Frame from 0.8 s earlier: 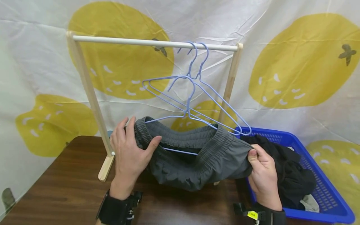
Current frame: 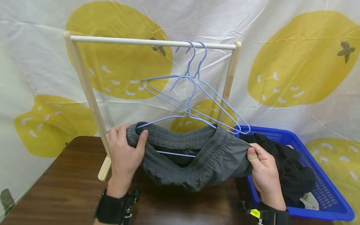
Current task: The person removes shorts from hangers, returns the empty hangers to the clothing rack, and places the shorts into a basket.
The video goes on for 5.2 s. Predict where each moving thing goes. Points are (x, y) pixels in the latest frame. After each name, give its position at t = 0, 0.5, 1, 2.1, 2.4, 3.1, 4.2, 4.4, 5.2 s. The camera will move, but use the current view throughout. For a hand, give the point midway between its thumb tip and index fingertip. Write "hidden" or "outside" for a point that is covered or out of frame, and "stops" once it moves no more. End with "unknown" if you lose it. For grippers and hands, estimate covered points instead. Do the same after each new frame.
dark gray shorts: (190, 159) (188, 163) (187, 162) (185, 159) (185, 158) (184, 157) (182, 158) (182, 159) (185, 161)
light blue wire hanger: (185, 134) (188, 140) (190, 140) (193, 140) (195, 139) (190, 133) (182, 129) (182, 129) (185, 126)
left hand: (141, 127) (138, 130) (137, 129) (129, 126) (124, 130) (119, 124) (126, 125) (128, 123) (140, 131)
right hand: (237, 144) (230, 148) (232, 149) (239, 147) (240, 146) (235, 143) (226, 143) stops

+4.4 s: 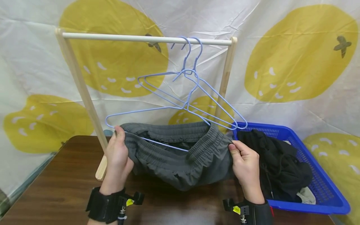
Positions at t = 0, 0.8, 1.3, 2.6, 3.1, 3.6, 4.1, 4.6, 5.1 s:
dark gray shorts: (179, 157) (183, 159) (183, 162) (182, 173) stops
light blue wire hanger: (179, 127) (182, 124) (181, 125) (167, 141) (165, 142) (164, 142) (159, 142) (153, 137) (148, 136)
left hand: (124, 122) (136, 129) (143, 133) (149, 127) (153, 129) (150, 130) (146, 129) (139, 128) (134, 126)
right hand: (222, 140) (224, 140) (223, 140) (215, 144) (215, 143) (217, 141) (225, 139) (229, 138) (232, 140)

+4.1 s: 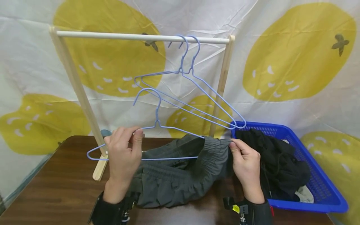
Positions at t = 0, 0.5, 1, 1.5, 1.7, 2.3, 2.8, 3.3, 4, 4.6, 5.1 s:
light blue wire hanger: (157, 142) (151, 138) (146, 136) (143, 135) (144, 135) (150, 136) (157, 140) (162, 144) (167, 144) (173, 136) (178, 127)
left hand: (143, 129) (137, 128) (131, 127) (128, 126) (129, 126) (134, 127) (142, 129) (147, 131) (152, 131) (154, 127) (156, 126)
right hand: (223, 138) (228, 138) (231, 139) (229, 141) (227, 142) (219, 147) (213, 149) (211, 148) (216, 148) (221, 145) (224, 143)

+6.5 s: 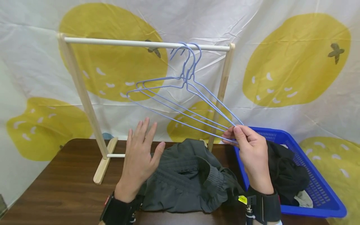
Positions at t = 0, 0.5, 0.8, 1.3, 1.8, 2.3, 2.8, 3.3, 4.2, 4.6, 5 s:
light blue wire hanger: (182, 103) (181, 94) (181, 88) (176, 94) stops
right hand: (224, 127) (223, 117) (221, 112) (215, 113) (211, 124) (211, 145) (211, 157) (207, 166) (191, 166) (184, 169) (182, 171)

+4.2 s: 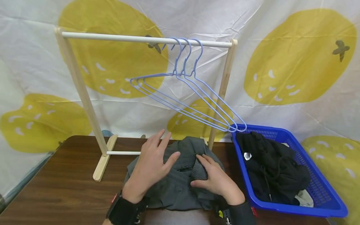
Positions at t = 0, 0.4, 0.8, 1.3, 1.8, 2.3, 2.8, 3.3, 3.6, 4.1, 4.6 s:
dark gray shorts: (180, 176) (180, 176) (180, 175) (180, 176) (180, 177) (180, 179) (183, 181) (185, 181) (188, 181) (194, 180) (203, 176)
left hand: (172, 141) (179, 148) (179, 149) (179, 149) (178, 148) (177, 147) (176, 146) (175, 146) (175, 145) (175, 143) (176, 143)
right hand: (191, 164) (184, 167) (182, 169) (178, 168) (177, 172) (180, 177) (187, 176) (196, 172) (201, 168) (202, 160) (209, 155)

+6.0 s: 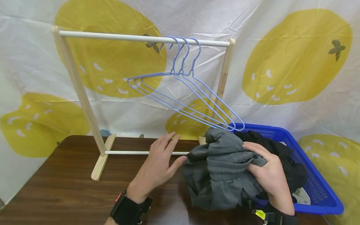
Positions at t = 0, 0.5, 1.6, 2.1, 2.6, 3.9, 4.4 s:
dark gray shorts: (224, 169) (242, 169) (280, 157) (285, 155) (280, 151) (268, 158) hidden
right hand: (235, 148) (257, 148) (302, 146) (304, 146) (292, 136) (245, 156) unknown

